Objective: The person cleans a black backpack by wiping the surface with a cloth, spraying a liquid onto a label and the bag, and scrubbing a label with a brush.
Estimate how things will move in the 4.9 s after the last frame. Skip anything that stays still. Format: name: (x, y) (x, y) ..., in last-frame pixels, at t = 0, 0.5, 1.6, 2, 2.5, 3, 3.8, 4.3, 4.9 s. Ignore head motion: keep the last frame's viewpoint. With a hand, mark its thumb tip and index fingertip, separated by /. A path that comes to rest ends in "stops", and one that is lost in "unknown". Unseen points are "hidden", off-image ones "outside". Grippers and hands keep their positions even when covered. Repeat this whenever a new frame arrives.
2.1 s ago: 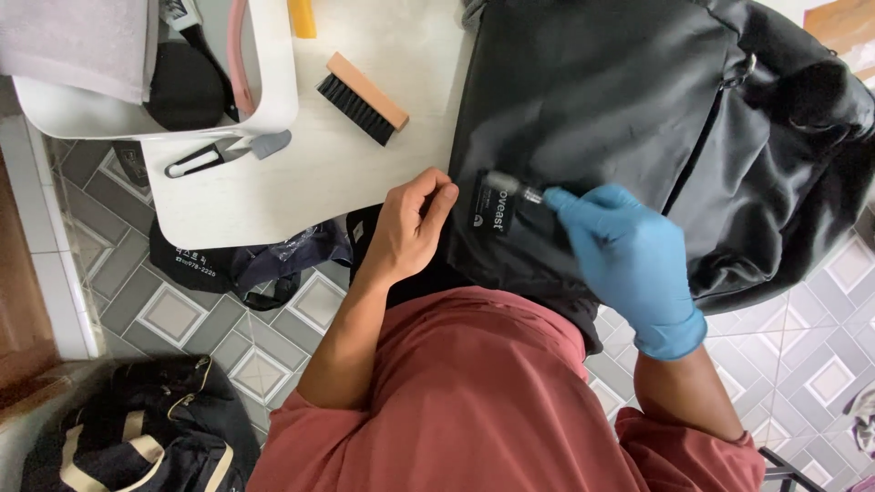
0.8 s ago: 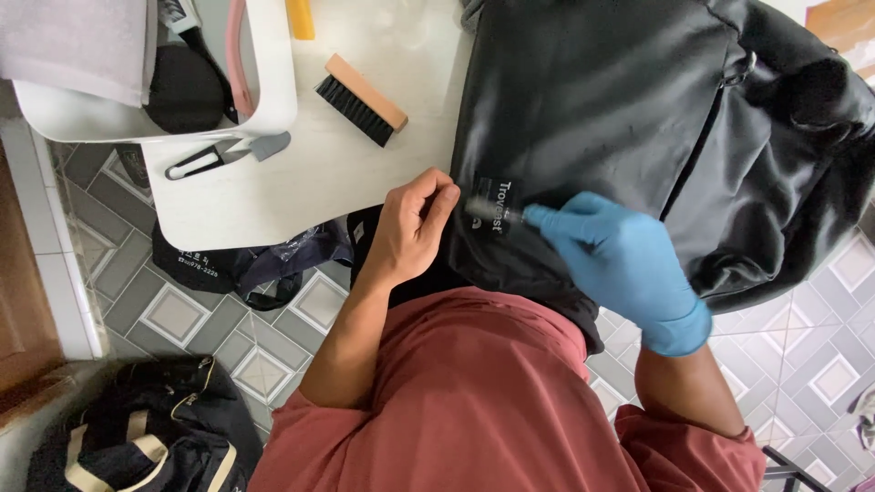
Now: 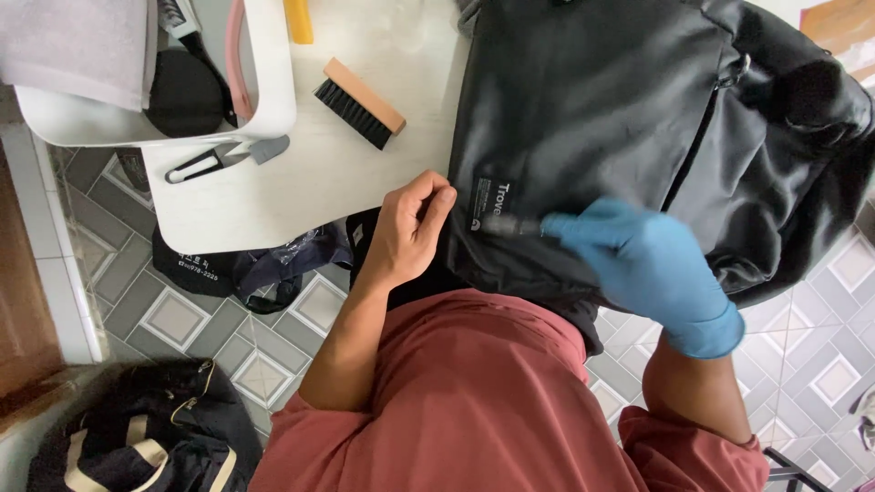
black backpack: (649, 150) (649, 150) (649, 150) (649, 150) (649, 150) (580, 197) (735, 243) (785, 319) (584, 195)
clear-handled toothbrush: (533, 227) (524, 222) (560, 200) (636, 143) (855, 123) (816, 140) outside outside outside
left hand: (450, 192)/(444, 215) (449, 191)/(443, 214) (449, 191)/(441, 215) (443, 199)/(431, 224) (383, 227)/(376, 243) (553, 182)/(553, 140) outside/(851, 148) (763, 467)/(617, 443) (434, 115)/(442, 137)
right hand: (576, 228)/(557, 221) (571, 222)/(542, 206) (591, 228)/(561, 214) (667, 171)/(659, 140) (822, 184)/(844, 139) (776, 171)/(774, 180) (828, 307)/outside outside (791, 123)/(810, 139)

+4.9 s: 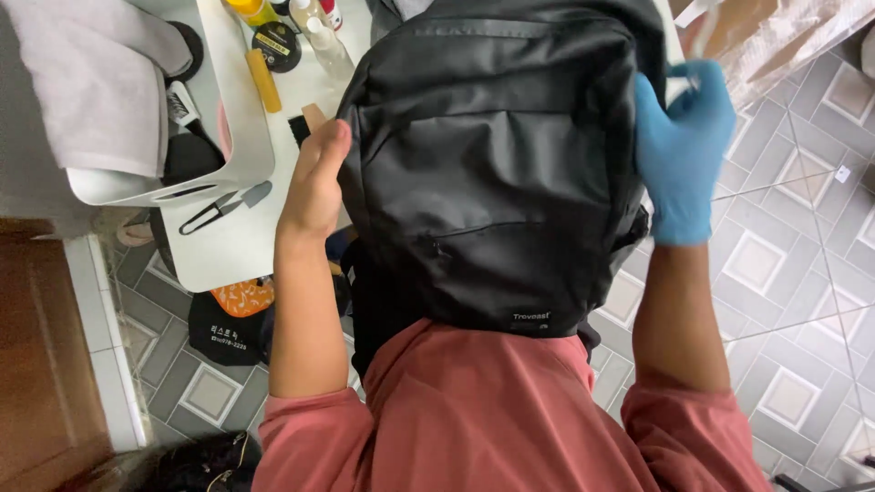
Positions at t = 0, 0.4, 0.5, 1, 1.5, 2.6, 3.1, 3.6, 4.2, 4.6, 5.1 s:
black backpack: (495, 171) (479, 162) (482, 161) (451, 165) (457, 123) (478, 146) (479, 128) (472, 144) (469, 146) (464, 127) (463, 135)
clear-handled toothbrush: (700, 44) (640, 112) (667, 94) (588, 96) (672, 114) (683, 106) (709, 45) (536, 40) (568, 35) (574, 13) (551, 19)
left hand: (343, 120)/(362, 141) (339, 126)/(373, 107) (324, 125)/(357, 107) (325, 130)/(295, 118) (370, 115)/(368, 90) (326, 141)/(342, 142) (436, 108)/(445, 83) (460, 139)/(440, 64) (400, 65)/(422, 57) (423, 76)/(436, 55) (408, 61)/(425, 51)
right hand: (642, 79)/(662, 88) (610, 152)/(617, 156) (626, 142)/(622, 155) (575, 125)/(580, 146) (644, 157)/(663, 189) (658, 147)/(664, 184) (665, 134)/(687, 79) (546, 74)/(533, 67) (561, 64)/(541, 73) (575, 49)/(551, 50) (546, 41)/(524, 53)

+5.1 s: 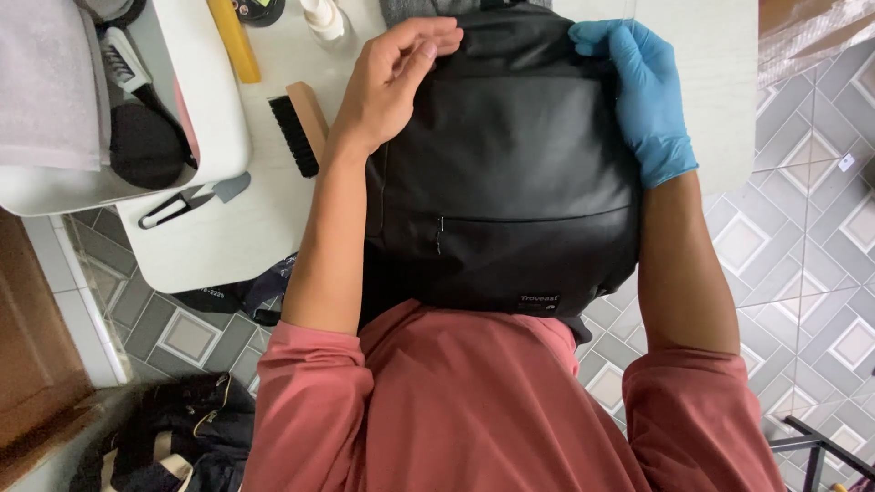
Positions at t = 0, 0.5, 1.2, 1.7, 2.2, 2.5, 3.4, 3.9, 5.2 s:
black backpack: (499, 164) (502, 167) (524, 176) (529, 180) (522, 178) (516, 172) (521, 174) (489, 174) (514, 176)
clear-handled toothbrush: (633, 11) hidden hidden hidden (678, 82) stops
small clear spray bottle: (325, 21) (325, 21) (325, 21) (325, 21) (325, 21) (325, 21) (325, 21) (610, 138) (657, 235)
left hand: (435, 45)/(456, 27) (436, 59)/(454, 36) (459, 62)/(478, 43) (461, 56)/(480, 44) (450, 49)/(473, 44) (441, 42)/(465, 38) (437, 60)/(431, 69) (432, 44)/(460, 38) (437, 47)/(461, 42)
right hand: (612, 29)/(579, 36) (630, 22)/(594, 33) (689, 26)/(684, 58) (700, 63)/(701, 63) (634, 139)/(628, 107) (632, 129)/(620, 126) (314, 71)/outside (676, 109)/(627, 36) (627, 239)/(662, 197)

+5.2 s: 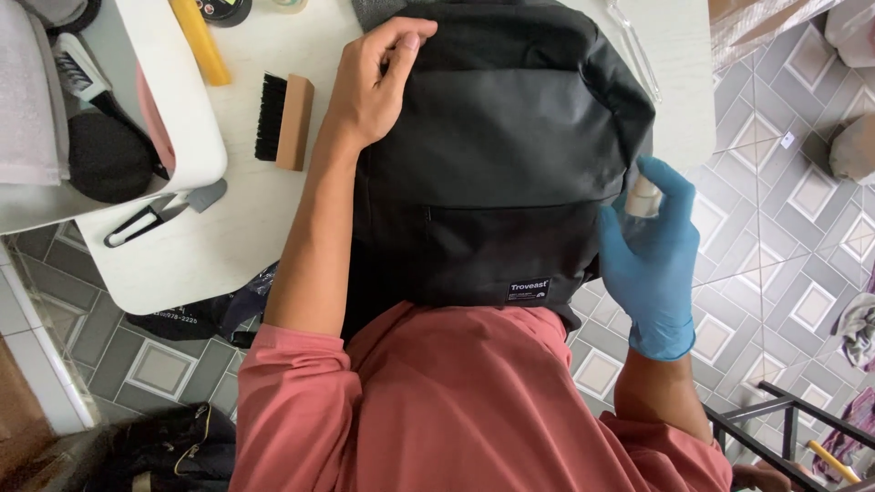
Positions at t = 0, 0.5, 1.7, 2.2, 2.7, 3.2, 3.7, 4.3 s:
black backpack: (499, 161) (493, 161) (483, 157) (473, 161) (502, 173) (506, 165) (504, 167) (509, 174)
clear-handled toothbrush: (633, 48) (633, 48) (633, 48) (633, 48) (633, 48) (633, 48) (633, 48) outside
small clear spray bottle: (641, 205) (574, 189) (646, 155) (600, 79) outside (256, 30) stops
left hand: (415, 36)/(436, 32) (408, 35)/(435, 30) (366, 18)/(431, 17) (371, 19)/(429, 18) (387, 37)/(361, 63) (407, 56)/(388, 78) (412, 36)/(437, 26) (411, 38)/(435, 28)
right hand: (613, 213)/(642, 168) (559, 193)/(567, 140) (624, 168)/(639, 112) (576, 104)/(621, 8) (254, 20)/outside (257, 28)/outside (666, 27)/(675, 0) outside

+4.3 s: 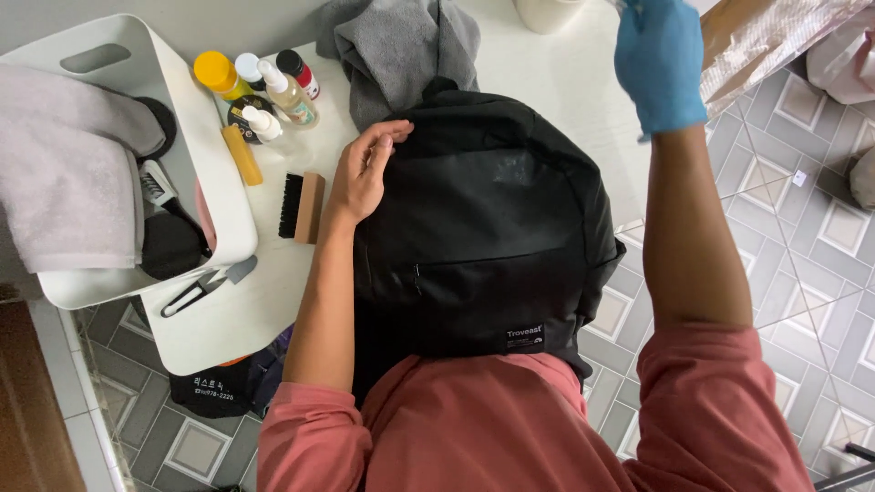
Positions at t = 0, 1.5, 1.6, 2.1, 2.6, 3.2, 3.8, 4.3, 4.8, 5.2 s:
black backpack: (481, 230) (464, 218) (464, 218) (460, 221) (458, 221) (459, 223) (461, 222) (462, 223) (471, 226) (472, 224)
clear-handled toothbrush: (618, 5) (464, 233) (476, 206) (451, 215) (423, 214) (405, 173) (425, 205) (497, 221) (466, 269) (518, 227)
left hand: (387, 135)/(409, 126) (380, 136)/(410, 123) (379, 135)/(410, 123) (371, 132)/(409, 123) (362, 126)/(408, 119) (357, 126)/(408, 120) (359, 131)/(406, 121) (365, 135)/(408, 121) (385, 140)/(414, 127) (389, 141)/(418, 128)
right hand: (638, 13)/(632, 20) (527, 224)/(495, 210) (527, 219)/(499, 201) (502, 212)/(476, 202) (471, 206)/(444, 198) (445, 184)/(423, 183) (471, 209)/(446, 199) (544, 251)/(521, 226) (521, 290)/(495, 258) (550, 269)/(522, 238)

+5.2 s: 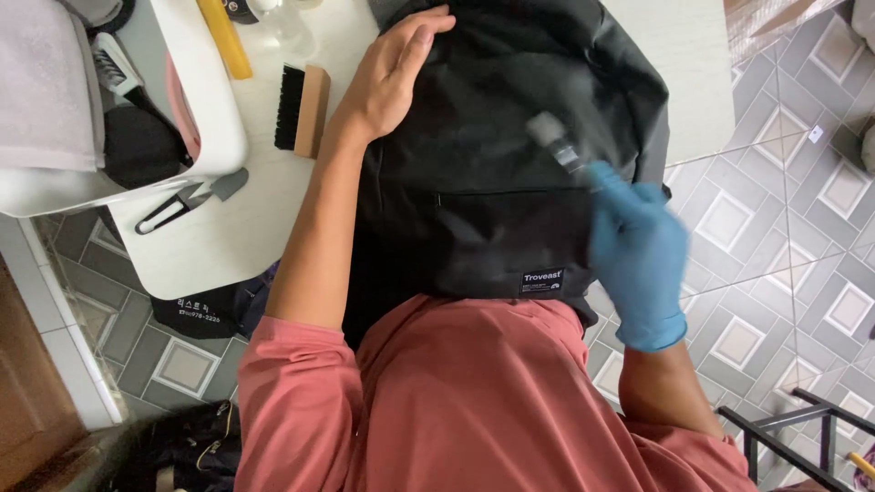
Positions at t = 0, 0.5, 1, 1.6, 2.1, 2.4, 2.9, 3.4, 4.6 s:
clear-handled toothbrush: (569, 157) (502, 182) (594, 192) (564, 185) (484, 178) (482, 170) (468, 119) (425, 121) (530, 104)
left hand: (426, 27)/(455, 19) (429, 28)/(455, 21) (430, 40)/(454, 24) (430, 37)/(455, 19) (425, 15)/(447, 8) (424, 19)/(445, 11) (413, 0)/(440, 1) (419, 3)/(440, 2) (422, 20)/(439, 4)
right hand: (594, 210)/(567, 172) (552, 214)/(531, 182) (596, 251)/(586, 209) (578, 232)/(567, 197) (544, 212)/(527, 175) (536, 213)/(515, 172) (485, 176)/(475, 140) (478, 134)/(435, 126) (563, 145)/(543, 118)

